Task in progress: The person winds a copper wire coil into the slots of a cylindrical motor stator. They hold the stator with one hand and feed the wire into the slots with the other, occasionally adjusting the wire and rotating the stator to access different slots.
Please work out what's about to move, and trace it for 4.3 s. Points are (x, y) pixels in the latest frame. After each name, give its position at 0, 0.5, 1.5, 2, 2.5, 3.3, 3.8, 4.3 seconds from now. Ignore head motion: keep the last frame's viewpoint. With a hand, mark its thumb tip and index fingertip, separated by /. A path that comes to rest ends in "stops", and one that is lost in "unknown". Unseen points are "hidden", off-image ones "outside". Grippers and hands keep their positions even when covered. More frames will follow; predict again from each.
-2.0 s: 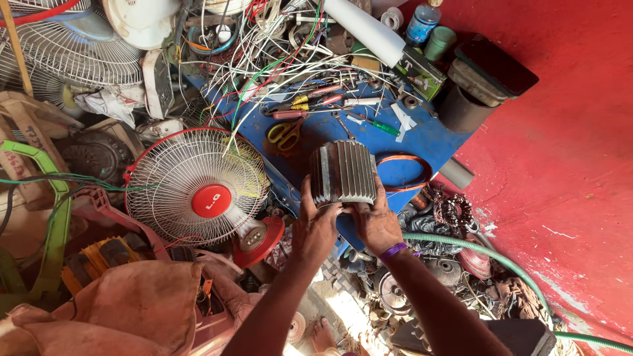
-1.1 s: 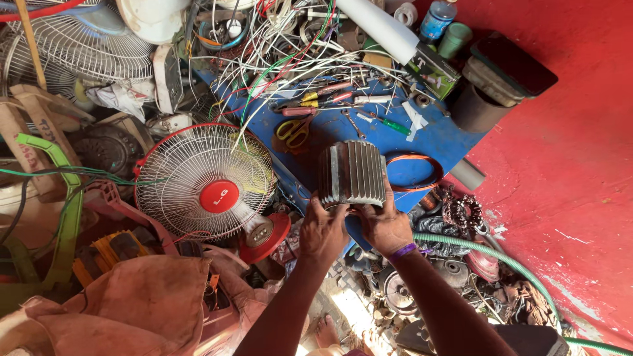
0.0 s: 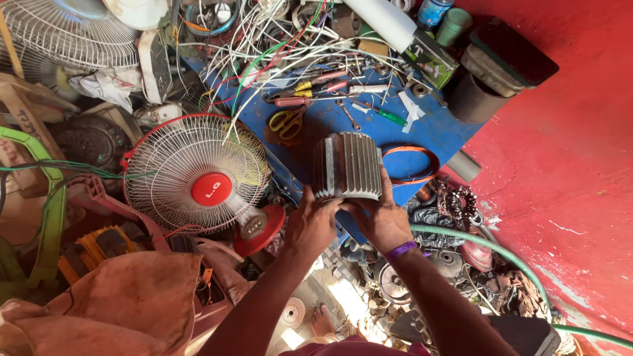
left hand: (336, 212)/(339, 197) (338, 216)/(339, 195) (342, 199)/(316, 158) (339, 199)/(314, 158) (342, 201)/(313, 162) (338, 194)/(312, 155) (341, 194)/(316, 155) (345, 195)/(314, 157)
right hand: (349, 209)/(349, 195) (350, 203)/(351, 193) (361, 196)/(379, 186) (350, 194)/(376, 179) (359, 195)/(380, 179) (347, 215)/(349, 198) (356, 215)/(350, 199) (362, 209)/(362, 200)

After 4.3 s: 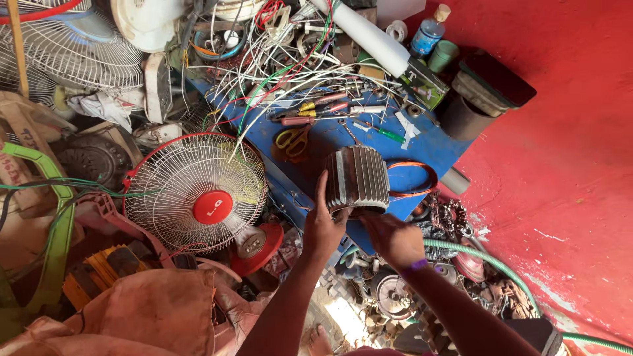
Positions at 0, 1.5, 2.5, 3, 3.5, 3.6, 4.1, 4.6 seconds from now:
left hand: (350, 209)/(321, 172) (343, 212)/(324, 175) (335, 228)/(341, 211) (339, 225)/(348, 205) (337, 222)/(346, 199) (334, 220)/(344, 200) (331, 224)/(342, 204) (350, 217)/(320, 193)
right hand: (368, 223)/(367, 214) (366, 222)/(359, 204) (373, 218)/(360, 205) (373, 222)/(363, 204) (372, 217)/(360, 201) (376, 218)/(361, 202) (378, 224)/(362, 207) (370, 214)/(388, 199)

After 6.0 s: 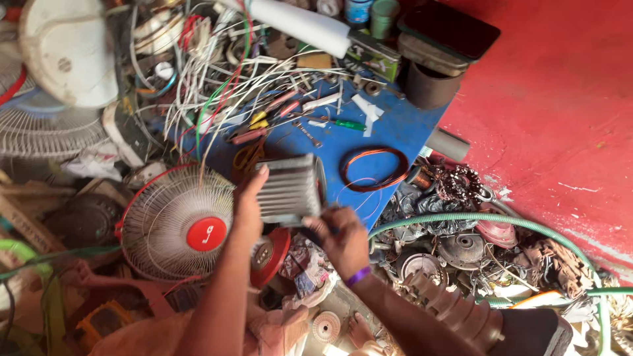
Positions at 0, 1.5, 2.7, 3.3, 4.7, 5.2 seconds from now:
left hand: (262, 171)/(273, 171) (262, 159)/(254, 165) (260, 152)/(246, 151) (271, 191)/(279, 189) (270, 197)/(276, 207) (268, 187)/(274, 202)
right hand: (305, 224)/(319, 214) (323, 224)/(309, 210) (335, 226)/(315, 205) (322, 206)/(324, 198) (323, 211)/(320, 219) (321, 222)/(319, 218)

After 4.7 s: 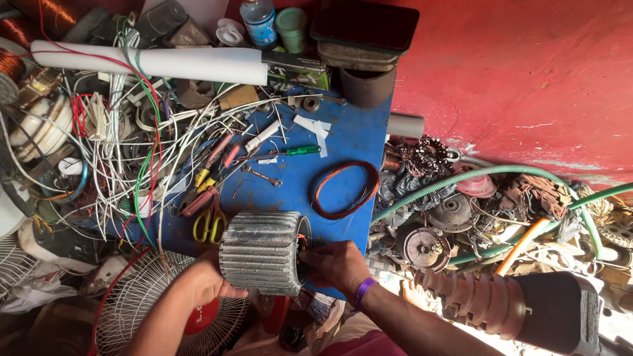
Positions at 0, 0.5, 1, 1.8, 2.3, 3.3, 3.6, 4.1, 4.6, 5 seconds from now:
ribbed grey motor stator: (263, 252) (266, 246) (300, 265) (290, 252) (308, 244) (295, 282) stops
copper wire coil: (344, 189) (344, 189) (344, 189) (344, 189) (344, 189) (386, 185) (394, 179) (409, 189) (404, 220) (390, 258)
left hand: (243, 257)/(254, 263) (237, 242)/(249, 255) (267, 301)/(278, 299) (252, 275)/(258, 297) (264, 253)/(267, 275) (376, 203)/(362, 225) (383, 194)/(373, 205) (406, 180)/(408, 188) (396, 240)/(402, 237) (369, 262)/(385, 271)
right hand: (306, 255)/(306, 261) (309, 264)/(305, 260) (343, 253)/(337, 241) (366, 214)/(364, 204) (355, 216)/(353, 206) (416, 169)/(407, 172) (431, 173)/(423, 177) (445, 202)/(436, 198) (396, 311)/(404, 289) (390, 316)/(376, 281)

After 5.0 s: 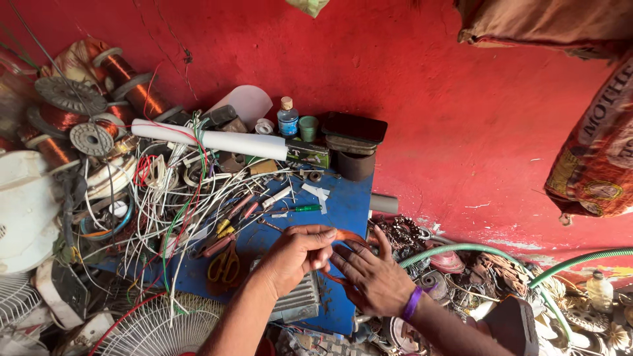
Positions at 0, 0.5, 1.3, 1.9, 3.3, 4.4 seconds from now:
copper wire coil: (348, 257) (340, 255) (338, 257) (334, 258) (354, 243) (366, 256)
left hand: (331, 231)/(340, 242) (335, 223)/(338, 218) (347, 224)/(338, 232) (335, 228)/(345, 226) (346, 229)/(346, 218) (359, 260)/(361, 254)
right hand: (345, 288)/(336, 259) (349, 290)/(339, 271) (322, 277)/(320, 267) (345, 281)/(342, 262) (374, 233)/(366, 239) (384, 242)/(374, 237)

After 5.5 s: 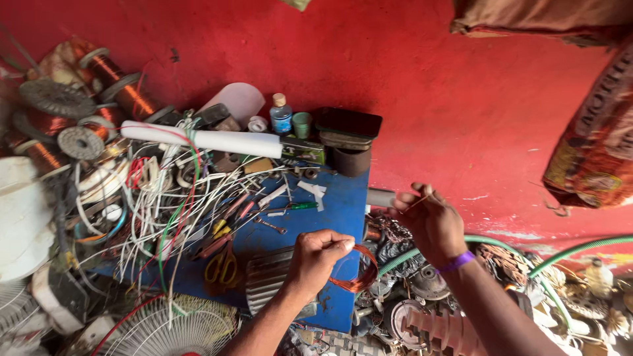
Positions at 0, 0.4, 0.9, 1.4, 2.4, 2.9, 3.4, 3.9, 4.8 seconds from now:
copper wire coil: (353, 268) (352, 267) (354, 276) (325, 259) (322, 246) (323, 241) (320, 242) (327, 231) (332, 243)
left hand: (349, 243)/(352, 244) (343, 243)/(347, 243) (345, 248)/(349, 249) (312, 232)/(316, 232) (306, 216)/(308, 216) (322, 222)/(315, 216) (307, 207)/(302, 230) (303, 209)/(315, 216) (320, 207)/(331, 228)
right hand: (430, 188)/(415, 188) (432, 181)/(416, 178) (385, 209)/(380, 203) (437, 208)/(429, 198) (346, 249)/(350, 204) (342, 231)/(332, 216) (339, 234)/(339, 218) (329, 260)/(324, 240) (345, 214)/(347, 213)

